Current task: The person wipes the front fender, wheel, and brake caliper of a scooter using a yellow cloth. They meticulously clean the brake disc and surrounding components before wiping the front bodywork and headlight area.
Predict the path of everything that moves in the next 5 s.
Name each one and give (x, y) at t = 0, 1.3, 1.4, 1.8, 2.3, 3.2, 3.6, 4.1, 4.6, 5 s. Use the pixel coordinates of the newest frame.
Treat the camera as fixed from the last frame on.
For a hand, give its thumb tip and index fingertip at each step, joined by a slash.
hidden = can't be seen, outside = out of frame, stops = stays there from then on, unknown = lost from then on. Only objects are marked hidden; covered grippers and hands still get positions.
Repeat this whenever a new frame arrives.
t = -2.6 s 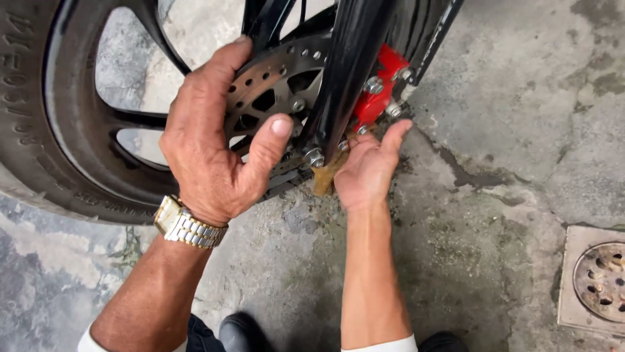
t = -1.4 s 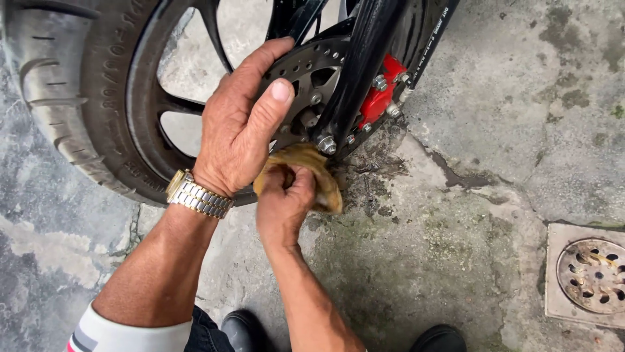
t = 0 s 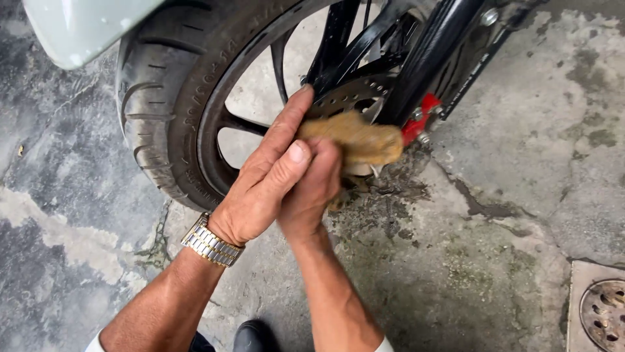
yellow cloth: (352, 140) (341, 130) (338, 124) (351, 94) (327, 171) (348, 172) (340, 173) stops
left hand: (303, 151)/(307, 95) (302, 142)/(312, 93) (304, 141)/(314, 92) (294, 133)/(314, 89) (302, 135)/(319, 86) (308, 137)/(318, 88) (314, 135)/(320, 85) (307, 136)/(319, 89) stops
right hand: (299, 148)/(307, 149) (307, 146)/(313, 130) (322, 140)/(323, 126) (338, 119)/(351, 96) (302, 183)/(296, 182) (328, 179)/(328, 173) (315, 169)/(309, 167) (318, 176)/(321, 168) (323, 169)/(325, 163) (317, 166)/(319, 164)

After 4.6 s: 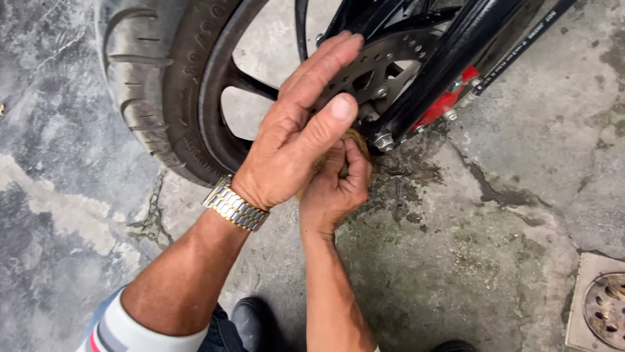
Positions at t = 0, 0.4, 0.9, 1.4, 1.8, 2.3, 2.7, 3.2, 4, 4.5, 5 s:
yellow cloth: (352, 145) (359, 145) (358, 146) (357, 147) (356, 148) (351, 132) (365, 96) (362, 83) (356, 153) (357, 144) (358, 142)
left hand: (346, 106)/(357, 44) (344, 105)/(359, 42) (346, 106)/(358, 44) (340, 104)/(352, 43) (338, 101)/(351, 42) (332, 101)/(344, 41) (331, 97)/(347, 41) (329, 97)/(346, 43) (343, 107)/(354, 43) (333, 99)/(350, 44) (340, 99)/(355, 40)
right hand: (340, 146)/(342, 139) (335, 142)/(336, 139) (334, 147)/(335, 142) (342, 129)/(350, 123) (298, 157)/(309, 137) (314, 132)/(329, 112) (297, 118)/(318, 99) (304, 124)/(338, 100) (285, 168)/(298, 132) (302, 151)/(318, 118) (295, 155)/(305, 123)

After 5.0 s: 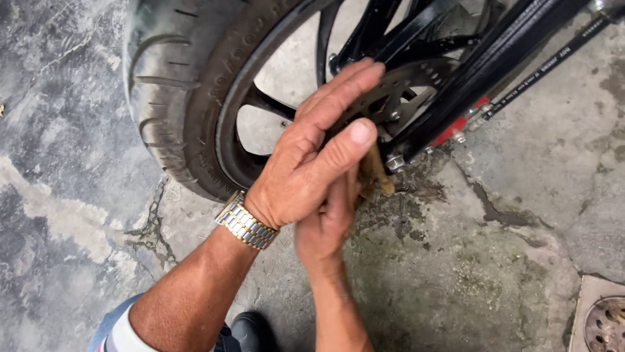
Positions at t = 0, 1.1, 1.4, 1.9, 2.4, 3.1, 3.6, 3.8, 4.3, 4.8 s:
yellow cloth: (374, 166) (385, 115) (389, 112) (410, 98) (376, 155) (385, 155) (384, 164) (380, 140) (395, 110) (396, 122)
left hand: (366, 130)/(379, 71) (351, 117)/(376, 68) (347, 121)/(370, 69) (358, 127)/(377, 77) (364, 114)/(380, 67) (365, 116)/(378, 67) (372, 124)/(384, 71) (366, 127)/(382, 74) (349, 109)/(378, 70) (342, 105)/(382, 79)
right hand: (310, 178)/(321, 145) (351, 150)/(379, 111) (358, 154)/(387, 109) (386, 123)/(437, 81) (324, 177)/(334, 136) (332, 172)/(343, 137) (343, 178)/(337, 153) (363, 156)/(363, 128) (357, 121)/(417, 90) (353, 136)/(403, 107)

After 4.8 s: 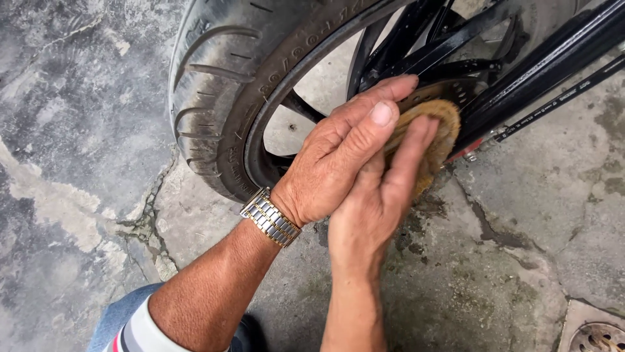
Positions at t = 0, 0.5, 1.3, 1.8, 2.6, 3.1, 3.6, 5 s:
yellow cloth: (422, 132) (413, 117) (425, 122) (417, 141) (429, 120) (410, 127) (406, 126) (412, 119)
right hand: (382, 142)/(427, 119) (406, 139)/(455, 103) (414, 130)/(462, 103) (366, 153)/(411, 127) (405, 133)/(453, 105) (391, 136)/(419, 110) (395, 134)/(417, 112) (396, 128)/(411, 115)

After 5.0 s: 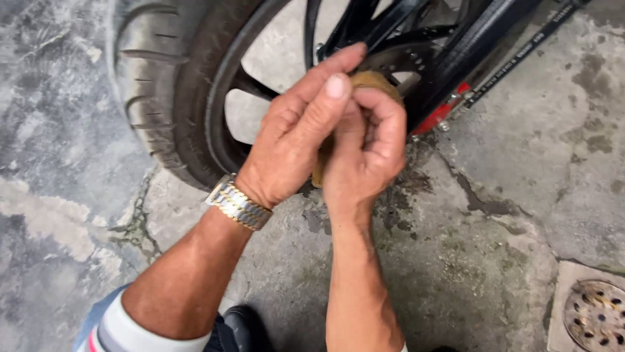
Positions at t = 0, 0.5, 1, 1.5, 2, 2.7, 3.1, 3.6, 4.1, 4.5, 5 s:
yellow cloth: (369, 88) (367, 104) (373, 110) (370, 97) (368, 101) (371, 101) (369, 99) (370, 101) (369, 101) (369, 96) (376, 100)
right hand: (353, 99)/(368, 85) (344, 111)/(354, 98) (335, 112)/(343, 102) (338, 108)/(344, 100) (346, 113)/(349, 108) (339, 115)/(338, 111) (347, 114)/(344, 113) (337, 115)/(332, 123) (337, 110)/(337, 109) (355, 106)/(354, 104) (332, 108)/(331, 107)

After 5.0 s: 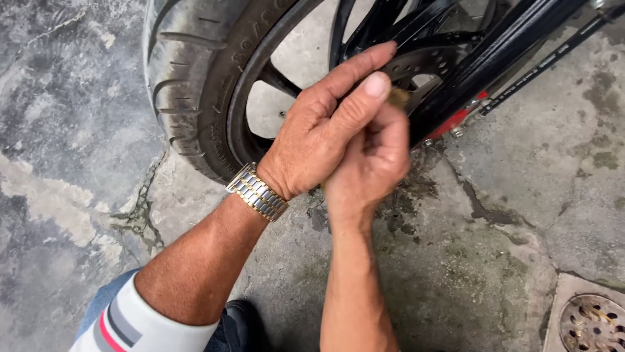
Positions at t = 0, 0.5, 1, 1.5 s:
yellow cloth: (398, 99) (386, 91) (371, 96) (375, 93)
left hand: (379, 86)/(391, 47) (364, 82)/(385, 46) (348, 63)/(374, 56) (352, 62)/(374, 59)

